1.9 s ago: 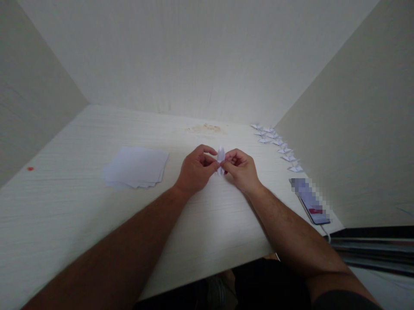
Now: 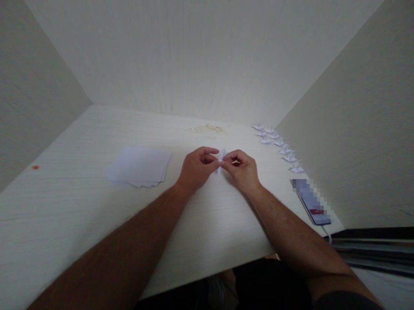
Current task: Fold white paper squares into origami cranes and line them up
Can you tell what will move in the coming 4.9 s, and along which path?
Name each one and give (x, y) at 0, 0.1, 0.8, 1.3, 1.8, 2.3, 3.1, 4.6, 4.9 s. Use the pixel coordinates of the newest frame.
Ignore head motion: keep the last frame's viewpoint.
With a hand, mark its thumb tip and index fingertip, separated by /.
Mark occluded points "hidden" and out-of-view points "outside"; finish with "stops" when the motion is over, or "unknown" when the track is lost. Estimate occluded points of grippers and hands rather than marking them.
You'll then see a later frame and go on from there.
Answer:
left hand: (222, 163)/(218, 155) (222, 162)/(219, 157) (222, 164)/(218, 163) (221, 166)/(218, 163) (223, 166)/(219, 164) (220, 164)/(220, 164) (223, 163)/(219, 160) stops

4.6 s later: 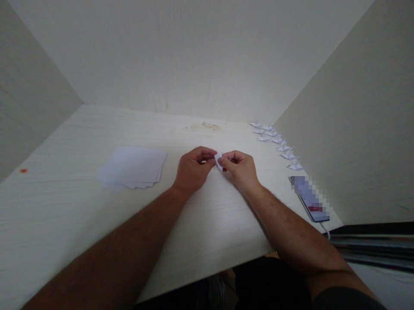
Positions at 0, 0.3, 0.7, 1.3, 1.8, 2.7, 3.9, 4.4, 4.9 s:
left hand: (218, 160)/(216, 155) (217, 161)/(216, 157) (217, 162)/(216, 158) (223, 164)/(216, 157) (219, 162)/(211, 158) (218, 162)/(216, 165) (218, 159)/(214, 160) (216, 159)/(214, 160) (215, 160)/(214, 155)

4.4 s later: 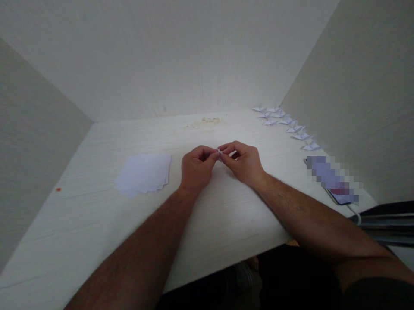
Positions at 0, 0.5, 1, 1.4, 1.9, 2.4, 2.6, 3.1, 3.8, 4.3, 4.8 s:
left hand: (219, 153)/(218, 154) (218, 153)/(217, 149) (224, 157)/(217, 157) (218, 156)/(213, 152) (212, 147)/(206, 147) (215, 150)/(210, 152) (215, 150)/(210, 152) (219, 151)/(212, 154) (223, 152)/(214, 151) (219, 152)/(212, 150) (220, 154)/(215, 148)
right hand: (220, 153)/(224, 158) (222, 154)/(227, 151) (219, 156)/(225, 149) (220, 150)/(224, 148) (221, 153)/(225, 150) (221, 153)/(223, 148) (221, 155)/(223, 153) (222, 158)/(219, 157) (221, 152)/(229, 145) (221, 151)/(227, 152) (221, 151)/(226, 153)

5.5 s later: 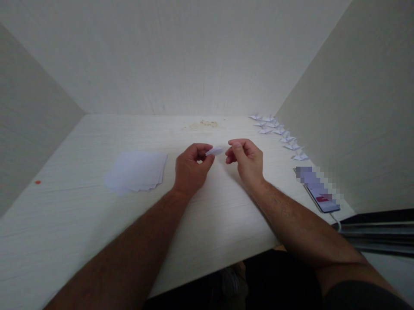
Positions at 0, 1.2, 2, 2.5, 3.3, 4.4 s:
left hand: (214, 156)/(212, 149) (220, 156)/(215, 157) (220, 161)/(216, 161) (226, 163)/(216, 160) (220, 159)/(215, 160) (217, 158)/(212, 163)
right hand: (230, 142)/(228, 144) (218, 153)/(222, 153) (222, 159)/(222, 160) (222, 158)/(222, 159) (219, 158)/(219, 156) (216, 160)/(219, 164)

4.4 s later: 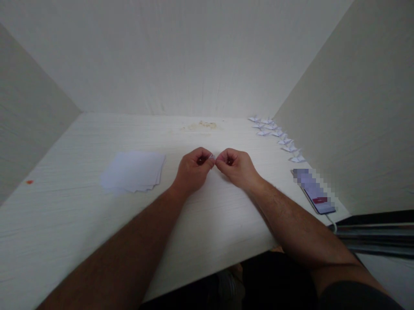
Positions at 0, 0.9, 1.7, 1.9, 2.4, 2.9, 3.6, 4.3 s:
left hand: (216, 159)/(211, 164) (217, 157)/(212, 161) (217, 157)/(208, 164) (217, 158)/(209, 165) (209, 152)/(207, 155) (212, 154)/(209, 154) (213, 154)/(209, 152) (217, 158)/(211, 154)
right hand: (215, 162)/(218, 165) (210, 166)/(217, 174) (208, 163)/(220, 171) (207, 163)/(218, 170) (214, 161)/(216, 163) (217, 158)/(217, 157) (215, 158)/(220, 158) (215, 159)/(220, 160)

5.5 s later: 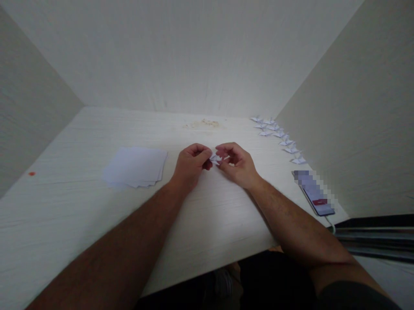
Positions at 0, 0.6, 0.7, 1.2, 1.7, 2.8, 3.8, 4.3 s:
right hand: (217, 162)/(217, 153) (218, 156)/(220, 156) (219, 155)/(221, 154) (218, 154)/(221, 157) (222, 150)/(226, 154) (214, 155)/(219, 161) (220, 156)/(221, 160) (232, 156)/(229, 161)

